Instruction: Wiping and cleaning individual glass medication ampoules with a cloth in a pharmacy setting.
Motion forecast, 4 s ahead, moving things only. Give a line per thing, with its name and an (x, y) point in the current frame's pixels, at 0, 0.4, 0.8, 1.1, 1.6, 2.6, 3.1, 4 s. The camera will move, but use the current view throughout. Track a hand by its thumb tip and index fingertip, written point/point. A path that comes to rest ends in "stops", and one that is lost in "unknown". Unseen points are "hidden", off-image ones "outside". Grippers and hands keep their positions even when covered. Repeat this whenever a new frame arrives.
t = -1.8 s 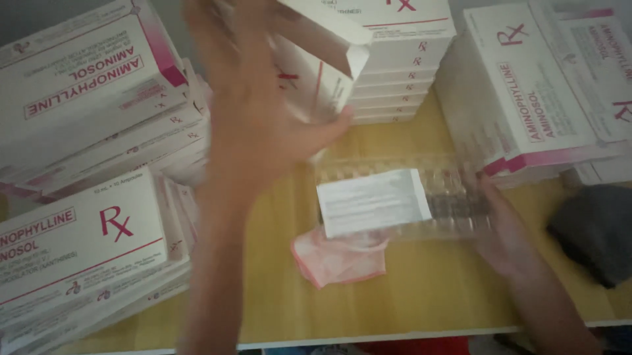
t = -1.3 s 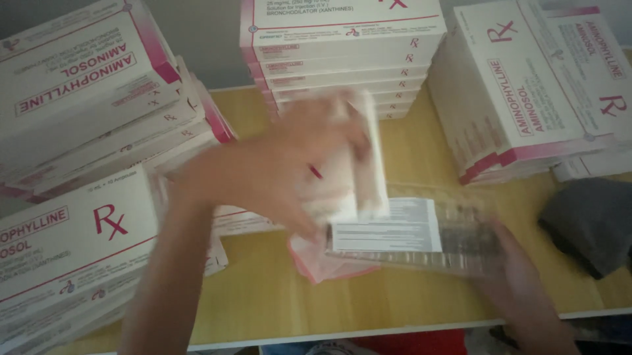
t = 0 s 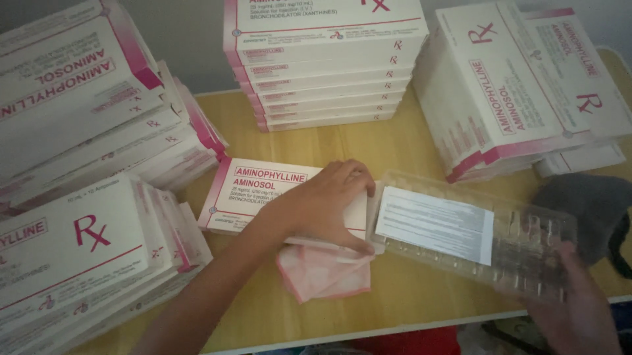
clear plastic ampoule tray with leaflet: (474, 235) (472, 234) (468, 230) (465, 230) (472, 236) (452, 231) (448, 227) (434, 227)
left hand: (366, 258)/(367, 196) (368, 243)/(370, 199) (369, 250)/(370, 187) (365, 255)/(371, 183) (374, 253)/(361, 184) (364, 265)/(369, 174) (363, 264)/(388, 171) (367, 262)/(390, 195)
right hand: (565, 243)/(530, 234) (561, 238)/(527, 231) (555, 230)/(524, 222) (548, 230)/(521, 223) (553, 229)/(528, 226) (531, 224)/(509, 223) (524, 218)/(499, 216) (470, 237)/(471, 218)

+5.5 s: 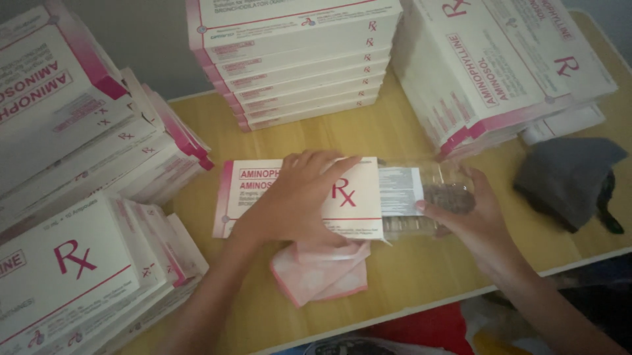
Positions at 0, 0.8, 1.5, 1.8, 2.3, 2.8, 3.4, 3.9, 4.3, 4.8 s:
white and pink Aminophylline box: (299, 199) (316, 197) (311, 195) (304, 196) (300, 195) (304, 193) (299, 193) (295, 189) (291, 185) (311, 181)
clear plastic ampoule tray with leaflet: (407, 199) (419, 195) (393, 188) hidden hidden hidden hidden hidden hidden hidden
left hand: (350, 246)/(357, 160) (359, 243)/(371, 154) (358, 239)/(361, 151) (352, 236)/(354, 152) (356, 222)/(349, 148) (372, 154)/(370, 146) (369, 155)/(375, 140) (366, 153)/(371, 142) (365, 160)/(370, 150) (366, 129)/(365, 118)
right hand: (423, 207)/(448, 168) (409, 202)/(441, 166) (395, 197)/(402, 167) (388, 193)/(385, 171) (401, 199)/(400, 182) (391, 221)/(388, 188) (388, 197)/(383, 175) (376, 195)/(375, 177) (370, 200)/(374, 181) (383, 182)/(390, 164)

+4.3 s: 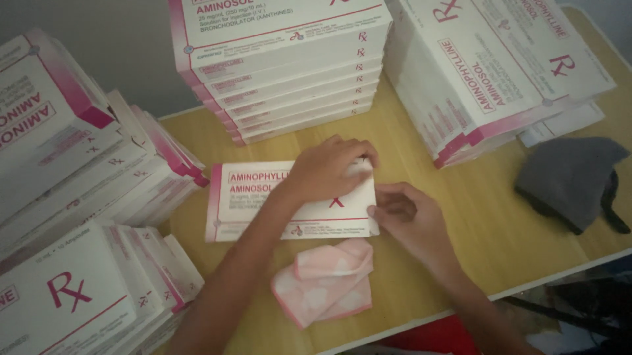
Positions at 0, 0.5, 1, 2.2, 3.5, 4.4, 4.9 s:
white and pink Aminophylline box: (291, 200) (312, 195) (307, 197) (298, 212) (296, 125) outside outside
left hand: (367, 172)/(371, 161) (366, 140)/(364, 128) (362, 146)/(361, 138) (355, 154)/(355, 142) unknown
right hand: (373, 211)/(377, 192) (386, 193)/(392, 174) (391, 183)/(387, 173) (374, 198)/(379, 180) (426, 165)/(429, 110) outside (346, 3)/outside

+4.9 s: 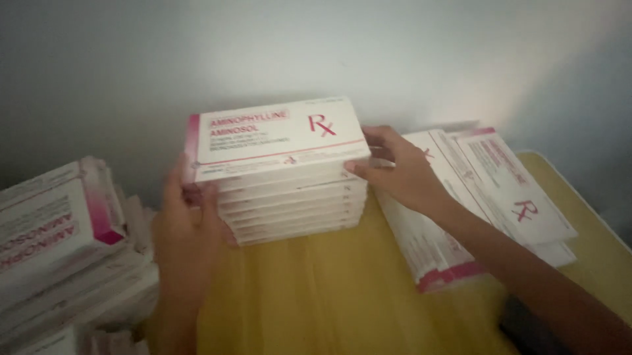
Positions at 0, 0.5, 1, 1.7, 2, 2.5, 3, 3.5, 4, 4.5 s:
white and pink Aminophylline box: (276, 139) (269, 195) stops
white and pink Aminophylline box: (512, 184) (512, 184) (375, 186) (239, 232) (235, 235) (249, 227) (253, 269) (270, 330) (297, 340) (307, 349)
left hand: (215, 185)/(182, 158) (262, 187)/(217, 142) (329, 162)/(326, 136) (184, 182)/(178, 170) (173, 180)/(170, 170) (166, 162)/(160, 150) (87, 263)/(112, 218) outside/(127, 332) outside outside
right hand: (350, 167)/(364, 130) (522, 202)/(526, 175) (405, 238)/(440, 201) (264, 344)/(302, 246) (252, 348)/(300, 252) outside/(357, 266) outside/(461, 310) outside/(385, 302) (363, 326)/(367, 306) (373, 330)/(381, 311)

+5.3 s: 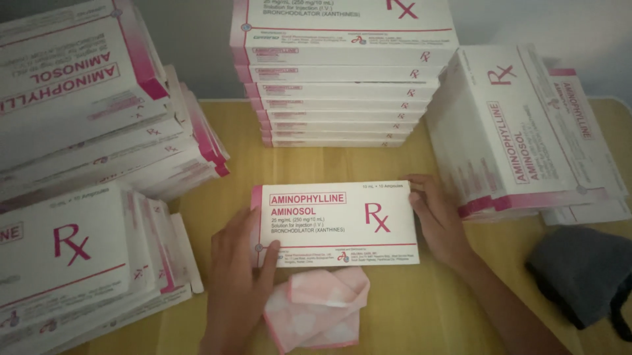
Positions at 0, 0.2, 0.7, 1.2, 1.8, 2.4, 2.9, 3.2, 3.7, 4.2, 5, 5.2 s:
left hand: (277, 246)/(255, 211) (302, 261)/(268, 209) (304, 264)/(278, 207) (311, 275)/(267, 208) (309, 271)/(268, 213) (310, 269)/(271, 212) (308, 268)/(269, 208) (309, 267)/(267, 208) (310, 269)/(264, 209) (360, 283)/(350, 209) (360, 281)/(351, 216) (358, 280)/(350, 216)
right hand: (413, 194)/(405, 182) (416, 192)/(408, 180) (421, 192)/(413, 177) (410, 222)/(409, 190) (409, 217)/(401, 189) (404, 222)/(397, 194) (407, 209)/(398, 190) (409, 197)/(399, 183) (413, 197)/(405, 178) (404, 202)/(401, 184) (405, 205)/(407, 188) (402, 204)/(402, 185)

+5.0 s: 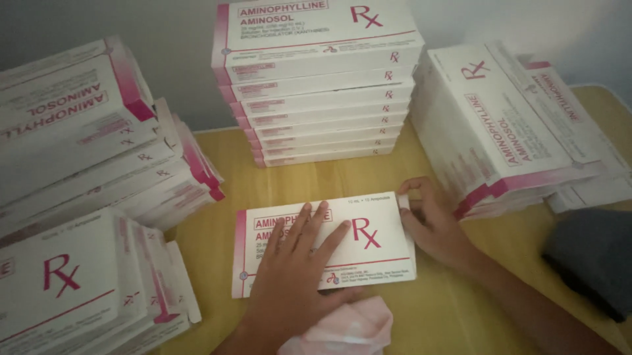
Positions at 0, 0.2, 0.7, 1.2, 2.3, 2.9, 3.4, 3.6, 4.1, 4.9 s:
white and pink Aminophylline box: (324, 243) (324, 244) (323, 244) (321, 245) (315, 241) (315, 240) (312, 238) stops
left hand: (361, 293)/(344, 224) (360, 293)/(343, 224) (360, 292)/(344, 224) (357, 293)/(341, 224) (351, 292)/(336, 223) (351, 294)/(335, 222) (349, 289)/(334, 222) stops
right hand: (402, 211)/(402, 194) (399, 210)/(396, 191) (402, 212)/(404, 196) (411, 215)/(402, 192) (410, 219)/(400, 198) (415, 234)/(401, 196) (398, 223)/(396, 217) (408, 223)/(403, 211) (391, 226)/(393, 226) (390, 222)/(394, 226)

